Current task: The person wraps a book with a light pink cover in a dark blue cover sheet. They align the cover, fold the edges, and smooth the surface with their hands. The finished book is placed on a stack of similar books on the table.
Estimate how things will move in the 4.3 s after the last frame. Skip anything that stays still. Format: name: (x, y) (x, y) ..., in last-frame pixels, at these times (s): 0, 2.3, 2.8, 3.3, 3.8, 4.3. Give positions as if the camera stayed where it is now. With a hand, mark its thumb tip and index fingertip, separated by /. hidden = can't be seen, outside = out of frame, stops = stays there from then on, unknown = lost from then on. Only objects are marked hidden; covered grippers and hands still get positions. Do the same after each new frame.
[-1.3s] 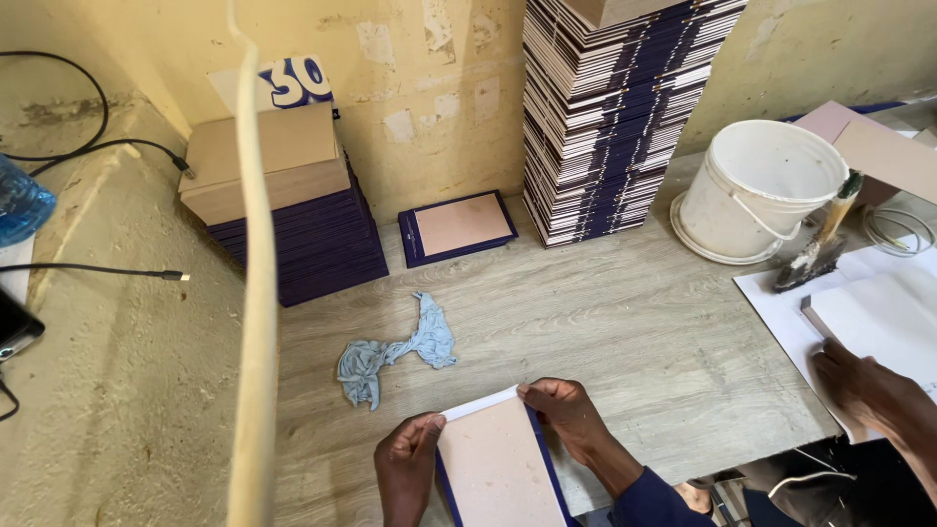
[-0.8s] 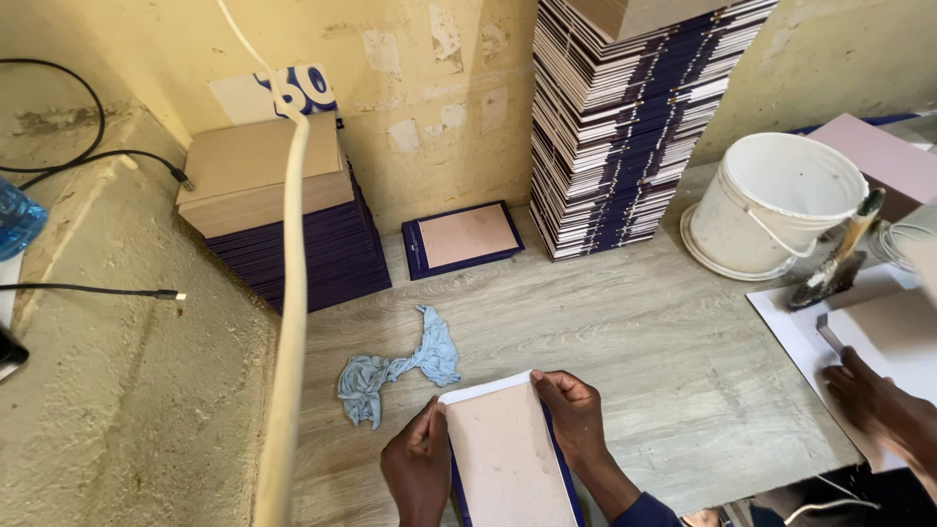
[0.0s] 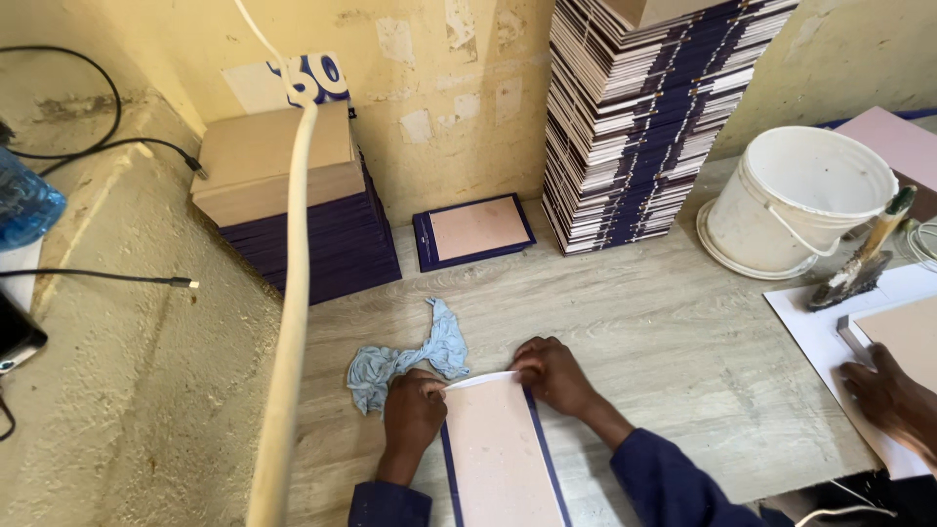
pink board with dark blue cover sheet: (499, 457) (513, 493) (499, 480) (518, 475) (523, 474) (512, 476)
left hand: (437, 401)/(452, 394) (446, 499)/(451, 478) (437, 452)/(439, 447) (456, 452)/(463, 435) (457, 438)/(467, 419) (451, 424)/(462, 425)
right hand: (507, 397)/(508, 382) (517, 422)/(506, 430) (543, 415)/(525, 411) (550, 403)/(549, 419) (568, 402)/(561, 406) (533, 404)/(531, 407)

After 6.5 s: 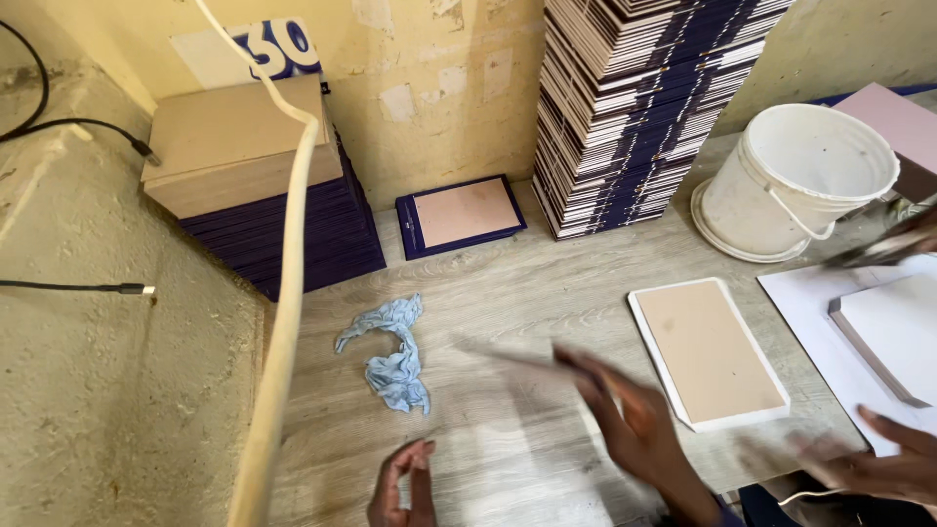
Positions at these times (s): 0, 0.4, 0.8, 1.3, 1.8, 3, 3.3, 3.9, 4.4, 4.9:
pink board with dark blue cover sheet: (545, 369) (473, 205) (454, 216) (447, 223) stops
pink board with dark blue cover sheet: (707, 353) (707, 353) (707, 353) (707, 353) (703, 360) (564, 524) (514, 470) (509, 446) stops
left hand: (429, 465)/(434, 454) (455, 419)/(460, 420) (448, 277)/(421, 262) (440, 256)/(399, 251) (695, 451)/(691, 405) outside/(514, 521) (466, 448)/(447, 433) (469, 436)/(459, 404) (476, 435)/(476, 399) (474, 438)/(474, 398)
right hand: (574, 400)/(559, 373) (463, 256)/(433, 232) (464, 237)/(461, 206) (494, 226)/(518, 216) (759, 387)/(769, 393) (608, 489)/(605, 484) (540, 415)/(560, 410) (485, 426)/(489, 420) (499, 434)/(511, 399) (419, 416)/(394, 406)

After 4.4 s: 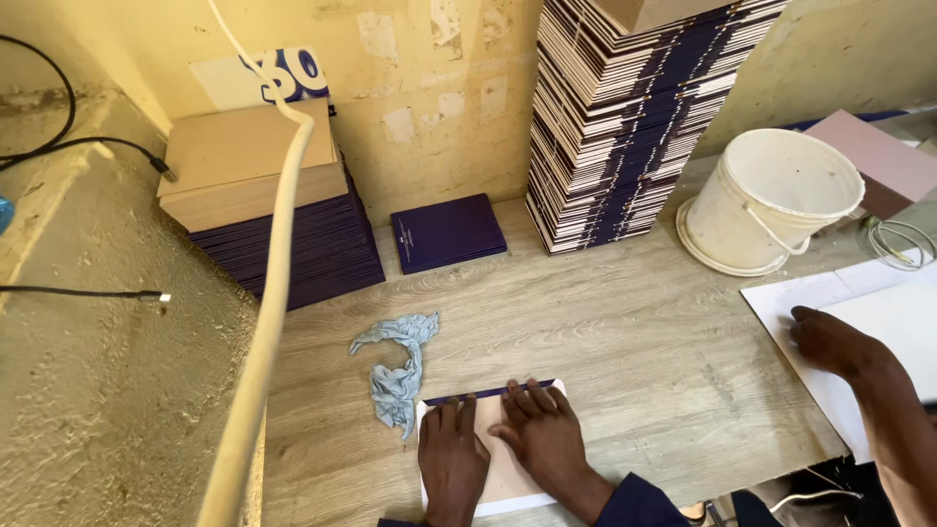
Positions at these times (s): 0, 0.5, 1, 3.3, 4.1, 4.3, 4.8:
pink board with dark blue cover sheet: (496, 449) (502, 450) (504, 448) (524, 508) (510, 447) (498, 449) (497, 457)
crumpled light blue cloth: (403, 366) (403, 366) (538, 339) (516, 336) stops
left hand: (472, 439)/(472, 403) (470, 441)/(470, 403) (471, 442)/(476, 401) outside (453, 423)/(459, 404) (467, 441)/(462, 413) (476, 449)/(475, 407)
right hand: (495, 438)/(506, 404) (417, 419)/(393, 409) (544, 382)/(550, 382) (542, 433)/(522, 421) (485, 432)/(507, 392) (476, 430)/(500, 396) (504, 458)/(512, 424)

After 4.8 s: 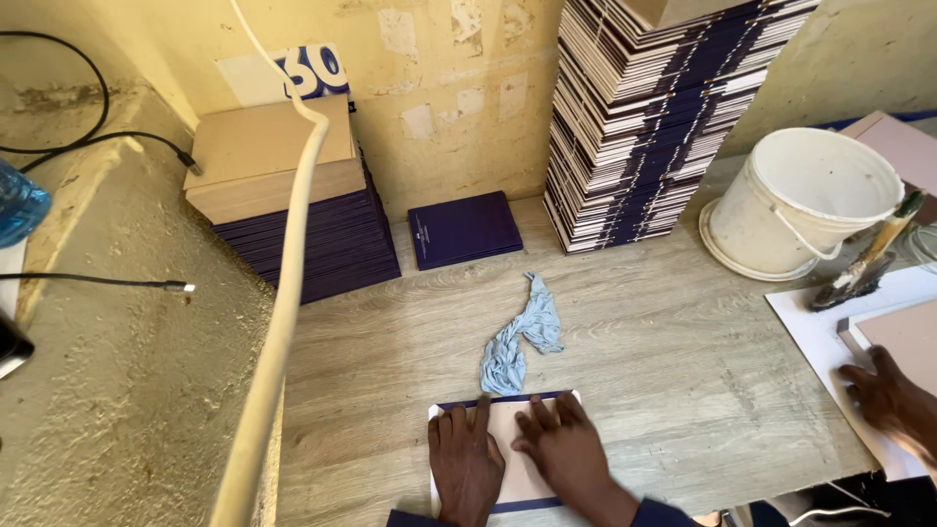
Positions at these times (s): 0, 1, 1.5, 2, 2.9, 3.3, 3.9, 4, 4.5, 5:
pink board with dark blue cover sheet: (507, 454) (512, 459) (506, 451) (514, 498) (485, 475) (499, 467) (505, 467) (507, 467) (491, 454) (485, 471)
crumpled light blue cloth: (521, 332) (470, 363) (413, 343) (397, 321) stops
left hand: (486, 445)/(485, 403) (478, 445)/(478, 406) (512, 472)/(494, 487) outside/(480, 513) (417, 434)/(420, 426) (424, 440)/(421, 428) (429, 432)/(432, 446) (433, 433)/(444, 419) (428, 397)/(430, 395) (461, 423)/(453, 395)
right hand: (514, 455)/(522, 421) (515, 426)/(515, 424) (421, 419)/(412, 374) (499, 425)/(519, 441) (516, 396)/(509, 405) (520, 387)/(520, 405) (532, 383)/(535, 402) (535, 390)/(533, 403) (494, 390)/(491, 375) (479, 411)/(479, 413)

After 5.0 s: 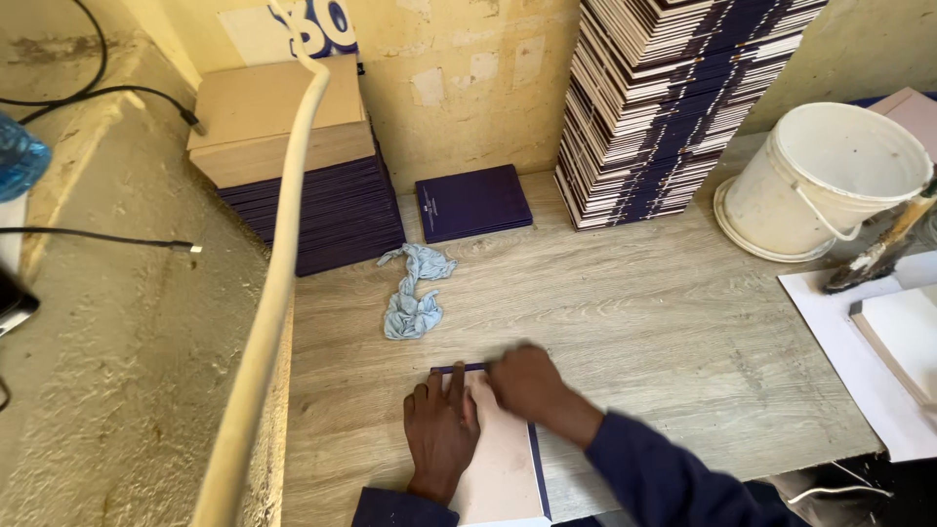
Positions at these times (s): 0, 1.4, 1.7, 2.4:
pink board with dark blue cover sheet: (490, 446) (532, 488) (503, 471) (505, 451)
right hand: (487, 388)/(487, 390) (519, 467)/(532, 426) (502, 404)/(515, 423) (515, 379)/(512, 375)

